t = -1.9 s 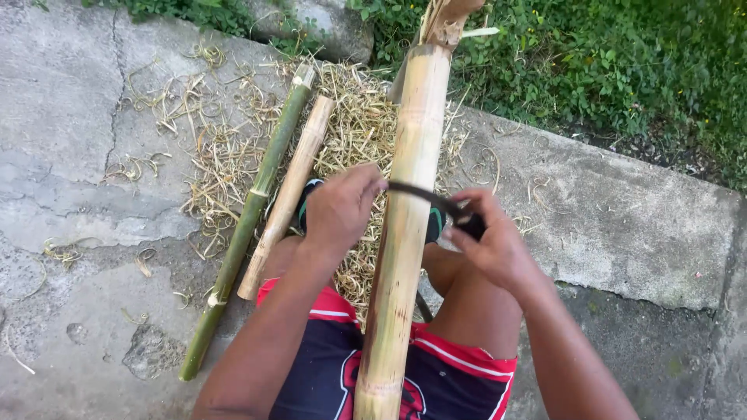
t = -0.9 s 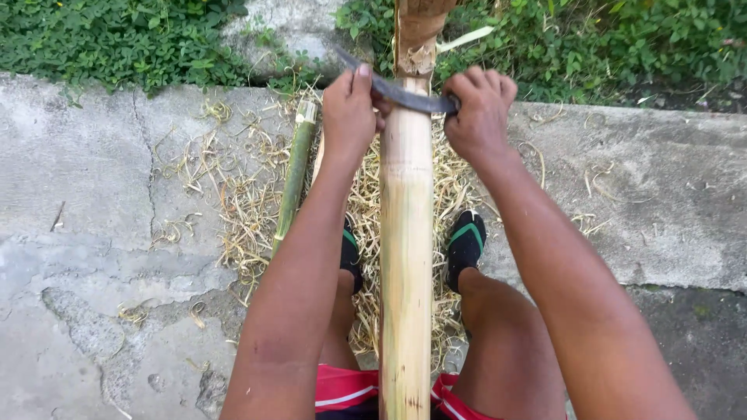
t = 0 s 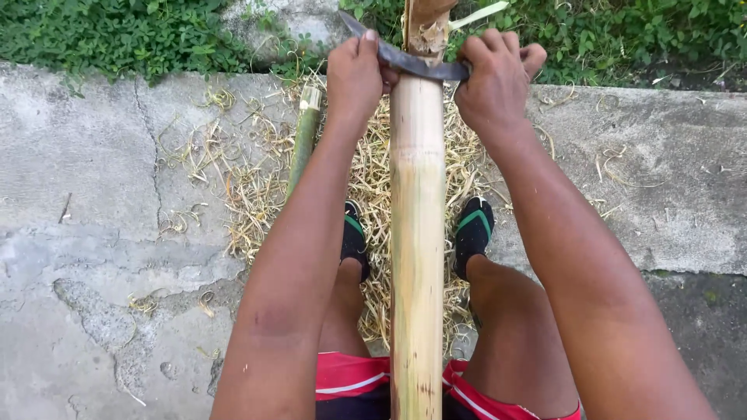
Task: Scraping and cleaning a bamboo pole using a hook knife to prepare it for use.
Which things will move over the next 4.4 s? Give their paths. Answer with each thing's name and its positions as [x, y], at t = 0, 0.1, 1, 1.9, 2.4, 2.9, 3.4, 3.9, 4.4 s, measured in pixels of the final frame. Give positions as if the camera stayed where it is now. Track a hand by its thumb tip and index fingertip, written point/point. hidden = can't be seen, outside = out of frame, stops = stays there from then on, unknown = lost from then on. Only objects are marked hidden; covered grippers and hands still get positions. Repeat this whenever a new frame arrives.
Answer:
curved hook knife: [423, 68] [424, 66] [438, 102] [429, 70] [434, 77] [430, 101] [433, 54] [428, 79] [425, 69]
left hand: [368, 31]/[386, 58] [368, 21]/[385, 48] [433, 166]/[392, 135] [370, 40]/[387, 57] [375, 32]/[391, 61] [377, 56]/[388, 86] [379, 25]/[388, 57] [377, 36]/[388, 68] [366, 41]/[381, 65]
right hand: [469, 61]/[462, 61] [467, 56]/[459, 53] [481, 107]/[473, 98] [469, 87]/[457, 87] [473, 66]/[464, 68] [452, 88]/[450, 96] [451, 47]/[451, 59] [453, 58]/[448, 71] [453, 61]/[449, 65]

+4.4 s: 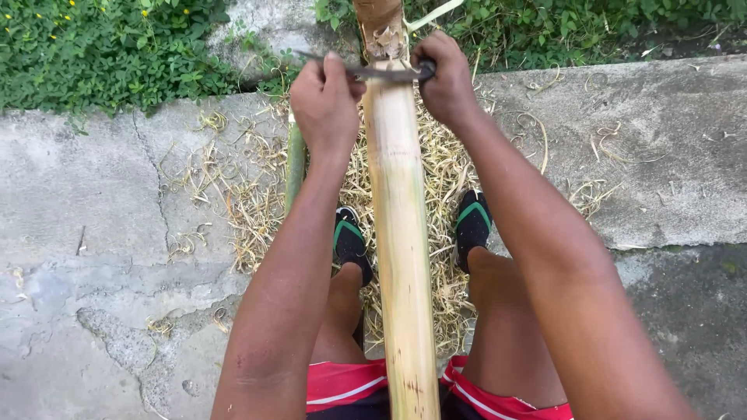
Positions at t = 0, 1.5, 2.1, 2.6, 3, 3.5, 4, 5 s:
curved hook knife: [391, 73] [403, 103] [415, 108] [406, 95] [407, 63] [403, 77] [405, 104] [402, 78]
thick scraped bamboo pole: [403, 247] [404, 259] [408, 266] [409, 247] stops
left hand: [327, 55]/[346, 74] [416, 161]/[384, 144] [431, 156]/[359, 137] [342, 81]/[355, 99] [340, 48]/[354, 65] [343, 52]/[356, 73] [344, 93]/[360, 107] [338, 63]/[358, 74]
right hand: [421, 62]/[417, 67] [445, 84]/[441, 82] [463, 113]/[451, 99] [453, 80]/[444, 78] [448, 47]/[440, 45] [445, 60]/[440, 61] [451, 85]/[444, 82] [455, 62]/[448, 61]

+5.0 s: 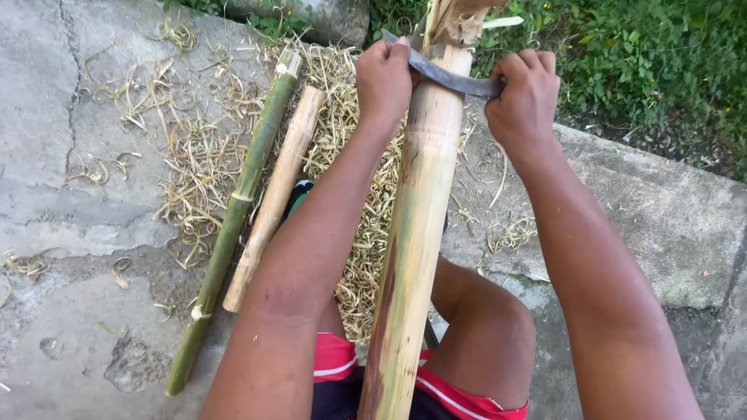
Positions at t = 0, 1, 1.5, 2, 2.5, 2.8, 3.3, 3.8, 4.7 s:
curved hook knife: [453, 82] [467, 52] [469, 74] [470, 51] [507, 153] [490, 135] [452, 101] [463, 56] [454, 78]
thick scraped bamboo pole: [413, 239] [413, 239] [413, 239] [413, 239] [406, 269] [412, 262] [418, 235] stops
left hand: [402, 39]/[415, 59] [409, 14]/[420, 30] [410, 36]/[421, 52] [412, 59]/[397, 69] [452, 194]/[413, 150] [455, 202]/[401, 154] [406, 48]/[405, 78] [406, 3]/[416, 24] [415, 23]/[420, 51]
right hand: [500, 87]/[497, 84] [524, 58]/[518, 53] [524, 72]/[518, 69] [494, 106]/[488, 101] [491, 201]/[494, 188] [501, 165]/[500, 161] [492, 105]/[492, 99] [501, 57]/[496, 58] [484, 86]/[477, 79]

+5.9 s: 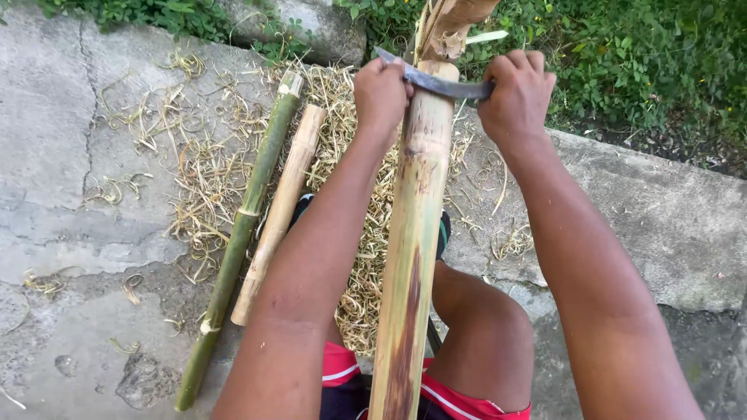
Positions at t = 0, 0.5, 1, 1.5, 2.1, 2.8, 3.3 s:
curved hook knife: [446, 87] [446, 86] [448, 86] [454, 59] [497, 162] [444, 101] [442, 58]
thick scraped bamboo pole: [412, 245] [412, 245] [412, 245] [412, 245] [406, 260] [413, 238] [413, 238]
left hand: [397, 68]/[410, 69] [399, 51]/[406, 67] [407, 51]/[415, 68] [412, 25]/[419, 49] [445, 185]/[410, 154] [390, 60]/[396, 86] [386, 18]/[396, 37]
right hand: [489, 82]/[490, 81] [488, 94]/[485, 84] [492, 98]/[487, 90] [490, 74]/[487, 74] [482, 203]/[486, 193] [489, 105]/[486, 100] [486, 54]/[485, 52]

